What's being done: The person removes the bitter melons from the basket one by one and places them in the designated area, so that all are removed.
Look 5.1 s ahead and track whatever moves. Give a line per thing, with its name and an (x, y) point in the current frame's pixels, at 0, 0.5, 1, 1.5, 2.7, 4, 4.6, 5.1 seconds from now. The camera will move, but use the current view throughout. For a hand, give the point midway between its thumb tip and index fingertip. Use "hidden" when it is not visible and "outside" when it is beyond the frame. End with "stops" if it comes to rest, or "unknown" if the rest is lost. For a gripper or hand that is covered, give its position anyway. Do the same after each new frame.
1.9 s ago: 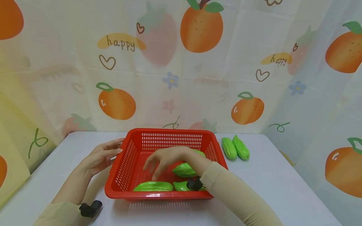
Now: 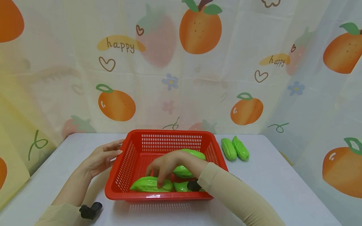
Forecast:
green bitter melon: (152, 185) (151, 180) (156, 168) (164, 157) (179, 141) (204, 125) (217, 124) (228, 124)
right hand: (151, 184) (149, 178) (154, 166) (162, 153) (177, 137) (202, 122) (216, 122) (228, 122)

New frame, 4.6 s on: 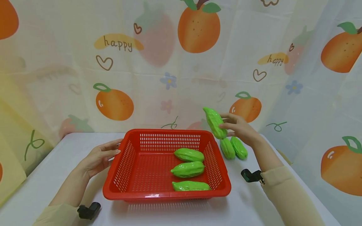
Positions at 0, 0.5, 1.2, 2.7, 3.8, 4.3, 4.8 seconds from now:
green bitter melon: (215, 123) (227, 124) (244, 128) (251, 144) (250, 147) stops
right hand: (215, 121) (226, 121) (244, 126) (252, 143) (251, 145) (250, 145) (253, 144)

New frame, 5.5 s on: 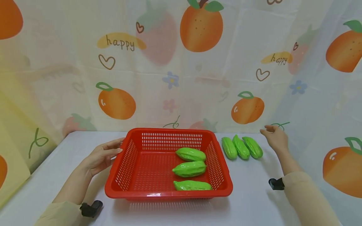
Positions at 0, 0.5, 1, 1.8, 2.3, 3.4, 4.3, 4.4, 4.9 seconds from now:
right hand: (259, 128) (246, 118) (230, 106) (203, 106) (191, 113) (183, 137) (183, 151) stops

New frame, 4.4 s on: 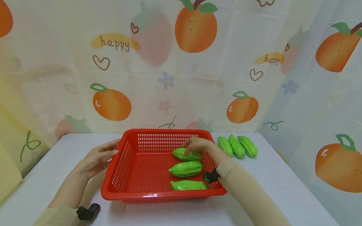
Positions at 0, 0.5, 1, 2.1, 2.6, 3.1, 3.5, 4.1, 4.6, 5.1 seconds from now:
green bitter melon: (187, 154) (187, 154) (187, 154) (184, 147) (183, 143) (187, 140) (188, 138) (199, 137) (215, 137) (228, 144)
right hand: (180, 152) (181, 152) (181, 151) (178, 142) (177, 139) (180, 135) (183, 132) (193, 131) (210, 130) (221, 135)

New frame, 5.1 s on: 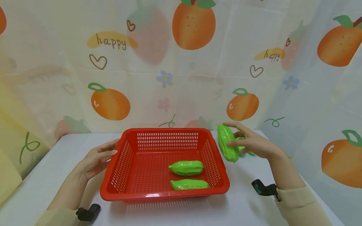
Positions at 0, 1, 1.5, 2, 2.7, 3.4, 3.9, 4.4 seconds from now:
green bitter melon: (228, 143) (239, 163) (240, 171) (240, 172) stops
right hand: (221, 133) (231, 153) (232, 161) (232, 162) (232, 162) (233, 161) (236, 155) (233, 146)

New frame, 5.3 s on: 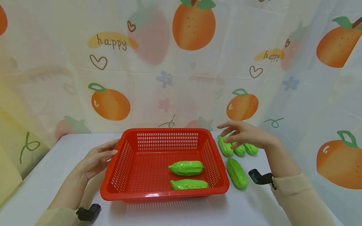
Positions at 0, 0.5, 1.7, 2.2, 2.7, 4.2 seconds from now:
right hand: (216, 134) (201, 130) (177, 135) (176, 141) (178, 150) (183, 164)

